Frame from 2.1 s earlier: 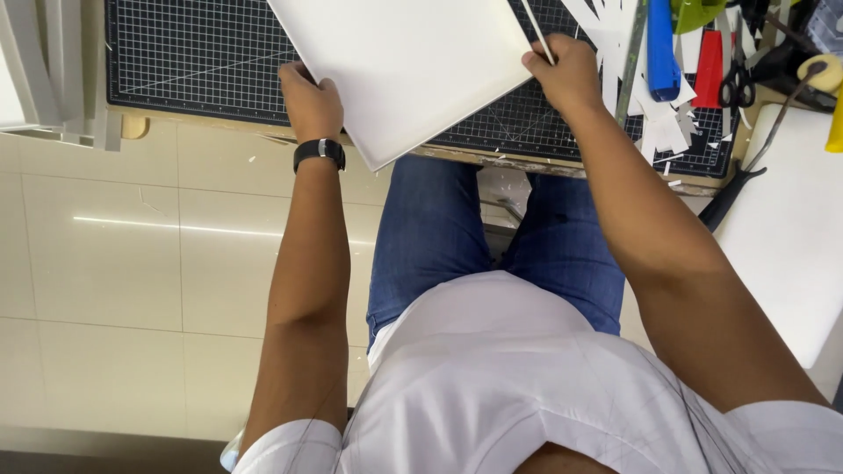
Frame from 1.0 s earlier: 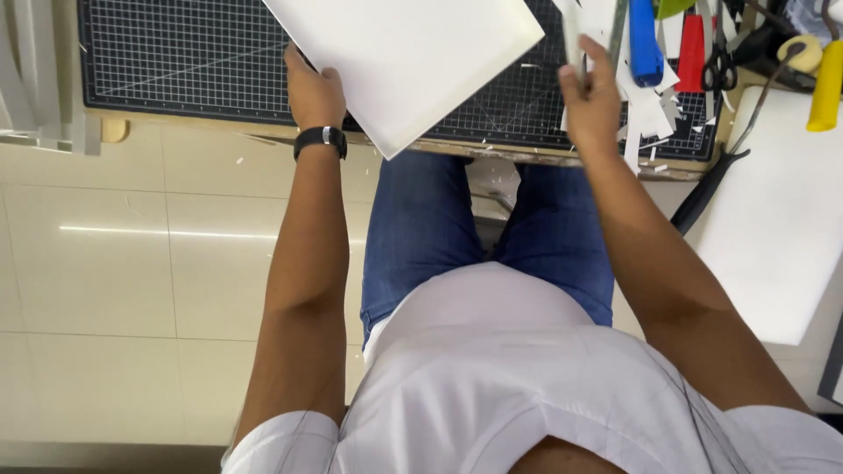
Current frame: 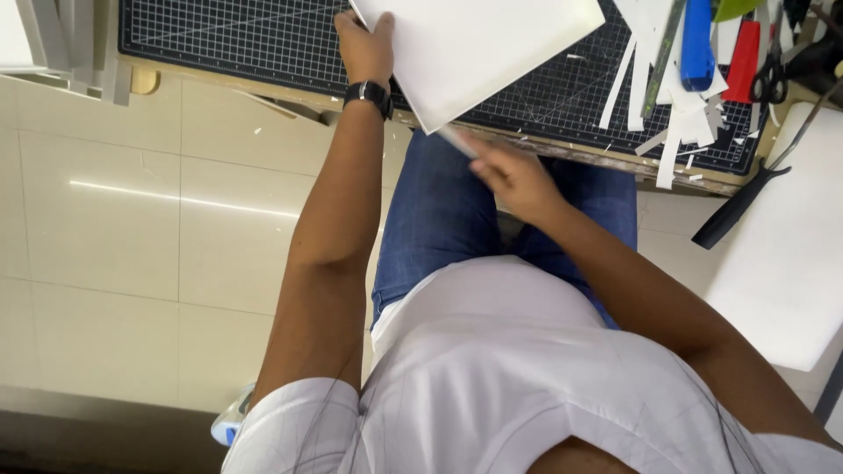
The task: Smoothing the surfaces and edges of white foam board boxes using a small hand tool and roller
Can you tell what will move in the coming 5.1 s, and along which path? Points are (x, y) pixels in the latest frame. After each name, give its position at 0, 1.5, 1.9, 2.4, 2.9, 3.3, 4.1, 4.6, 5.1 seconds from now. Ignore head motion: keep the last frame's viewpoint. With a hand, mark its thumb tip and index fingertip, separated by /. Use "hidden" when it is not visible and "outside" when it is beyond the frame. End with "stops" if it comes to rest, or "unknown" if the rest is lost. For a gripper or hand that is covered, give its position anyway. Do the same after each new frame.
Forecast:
shallow white box tray: (468, 20) (492, 28) (495, 27) (499, 10) outside outside outside (459, 10) (465, 2)
white bone folder tool: (464, 145) (525, 65) (587, 37) (621, 11) (545, 36) (536, 14) outside (548, 8) (473, 89)
left hand: (384, 16)/(367, 17) (458, 118)/(457, 128) (413, 100)/(402, 79) (412, 12)/outside (412, 22)/outside (427, 60)/(394, 27) (426, 82)/(405, 47) (431, 86)/(399, 58) (426, 85)/(399, 57)
right hand: (474, 166)/(463, 134) (518, 87)/(522, 69) (568, 39)/(595, 13) (600, 6)/outside (550, 67)/(558, 28) (545, 38)/outside outside (556, 37)/(559, 4) (488, 123)/(481, 78)

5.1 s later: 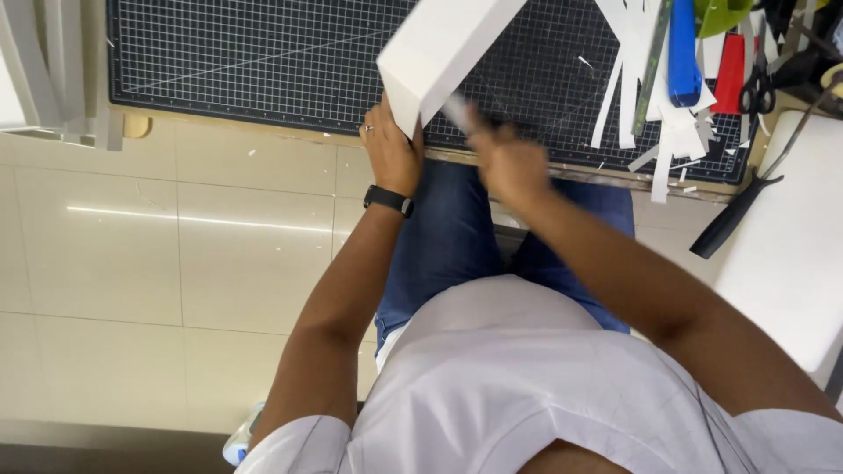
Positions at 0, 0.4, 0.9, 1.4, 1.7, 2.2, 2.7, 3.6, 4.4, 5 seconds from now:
shallow white box tray: (448, 34) (439, 37) (435, 47) (430, 53) (429, 62) (421, 77) (420, 62) (425, 64) (419, 68) (422, 61)
white bone folder tool: (461, 116) (442, 128) (501, 63) (440, 151) (438, 149) (471, 95) (466, 100) (437, 146) (458, 112) (436, 138)
left hand: (415, 115)/(387, 90) (413, 113)/(386, 91) (412, 113)/(386, 90) (416, 85)/(394, 54) (415, 95)/(391, 65) (406, 93)/(368, 57) stops
right hand: (478, 147)/(469, 106) (459, 156)/(452, 125) (515, 87)/(516, 60) (446, 169)/(441, 141) (452, 166)/(441, 139) (482, 118)/(482, 82) (481, 126)/(478, 87) (452, 159)/(433, 135) (480, 140)/(476, 137) (449, 160)/(442, 130)

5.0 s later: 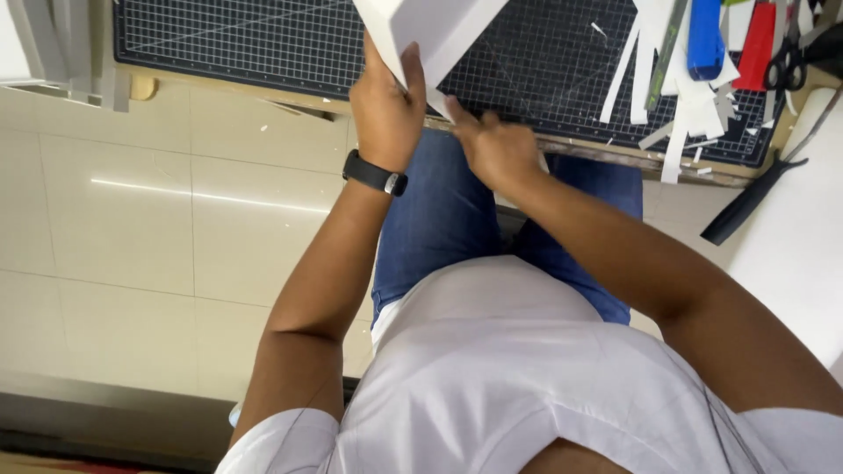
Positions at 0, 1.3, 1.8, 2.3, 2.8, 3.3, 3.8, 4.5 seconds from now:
shallow white box tray: (428, 21) (433, 28) (432, 35) (433, 29) (433, 25) outside outside outside
white bone folder tool: (443, 108) (439, 122) (501, 46) (438, 123) (489, 56) (463, 91) outside (446, 119)
left hand: (412, 52)/(374, 13) (415, 50)/(382, 14) (416, 51)/(382, 14) (417, 52)/(381, 15) (418, 51)/(381, 15) (416, 52)/(381, 15) (421, 57)/(392, 21) (416, 51)/(381, 14)
right hand: (455, 132)/(449, 100) (447, 137)/(438, 114) (510, 68)/(512, 39) (447, 137)/(438, 115) (499, 87)/(498, 59) (485, 120)/(479, 115) outside (460, 142)/(452, 111)

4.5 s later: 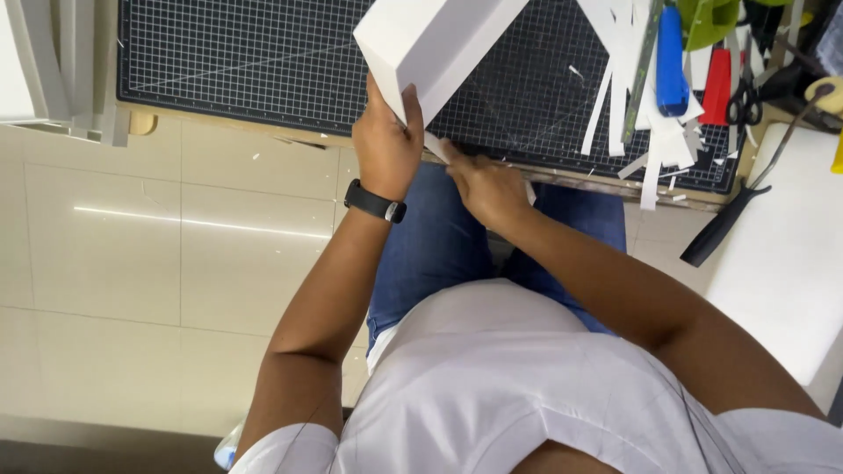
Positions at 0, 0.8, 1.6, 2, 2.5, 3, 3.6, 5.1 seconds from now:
shallow white box tray: (439, 33) (421, 35) (411, 40) (411, 41) (411, 48) (411, 47) (419, 74) (405, 83)
white bone folder tool: (439, 150) (473, 117) outside (574, 28) (577, 23) (587, 11) (487, 169) (562, 118)
left hand: (411, 91)/(378, 58) (393, 86)/(345, 46) (446, 126)/(444, 67) (447, 124)/(444, 65) (449, 122)/(444, 64) (438, 107)/(446, 64) (434, 101)/(446, 60) (513, 129)/(538, 100)
right hand: (452, 172)/(444, 143) (495, 145)/(486, 111) (609, 19)/outside (582, 46)/(582, 26) (580, 35)/(583, 4) (589, 17)/(590, 21) (505, 194)/(500, 191) (557, 135)/(568, 106)

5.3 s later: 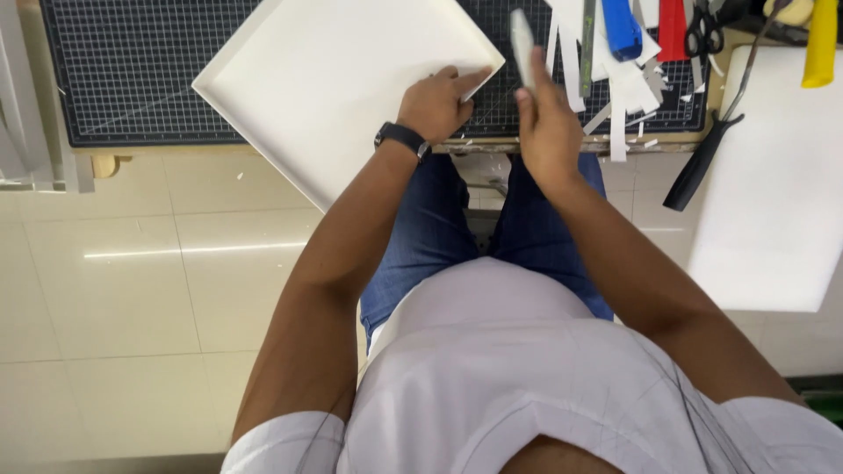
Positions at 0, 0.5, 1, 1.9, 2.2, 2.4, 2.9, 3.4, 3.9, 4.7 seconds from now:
shallow white box tray: (349, 74) (346, 75) (350, 76) (349, 78) (346, 79) (342, 81) (337, 79) (335, 67) (348, 91) (343, 94)
white bone folder tool: (524, 59) (510, 72) (509, 98) (542, 69) (530, 90) (511, 94) (515, 81) (490, 66) (551, 10) outside
left hand: (468, 102)/(490, 66) (467, 100)/(489, 64) (470, 95)/(490, 57) (468, 90)/(489, 48) (466, 93)/(487, 51) (462, 94)/(482, 50) (456, 86)/(474, 40) (449, 75)/(468, 18) (439, 185)/(473, 166) (399, 177)/(435, 139)
right hand: (522, 93)/(542, 51) (508, 104)/(521, 63) (507, 98)/(513, 73) (538, 76)/(550, 46) (524, 94)/(545, 62) (503, 99)/(517, 70) (510, 95)/(519, 59) (489, 81)/(499, 32) (551, 36)/outside outside

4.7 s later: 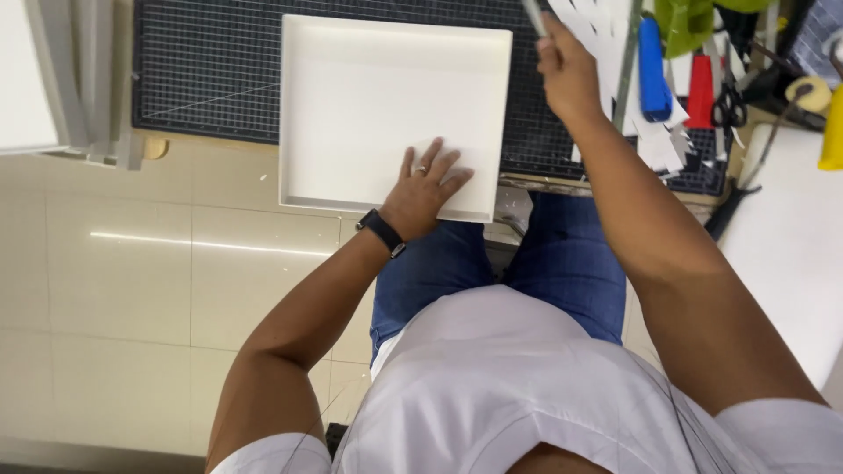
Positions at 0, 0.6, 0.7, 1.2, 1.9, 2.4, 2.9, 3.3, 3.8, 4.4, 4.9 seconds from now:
shallow white box tray: (393, 118) (405, 104) (407, 91) (406, 106) (400, 125) (399, 122) (398, 121) (398, 123) (400, 124) (391, 103) (392, 98)
white bone folder tool: (536, 21) (543, 28) (551, 38) (579, 62) (512, 20) (552, 32) (521, 31) (517, 31) (529, 35) (555, 101) (528, 23)
left hand: (431, 200)/(471, 171) (387, 220)/(403, 221) (348, 179)/(371, 187) (415, 224)/(441, 218) (490, 123)/(492, 67) (490, 123)/(492, 64) (488, 123)/(491, 65) (488, 124)/(490, 66) (483, 93)/(491, 67) (433, 216)/(453, 199) (443, 186)/(453, 170)
right hand: (546, 42)/(548, 14) (556, 47)/(554, 27) (563, 54)/(562, 36) (586, 82)/(588, 62) (539, 29)/(524, 17) (544, 21)/outside (517, 49)/(530, 22) (518, 55)/(532, 21) (525, 52)/(536, 27) (562, 125)/(565, 94) (546, 48)/(543, 11)

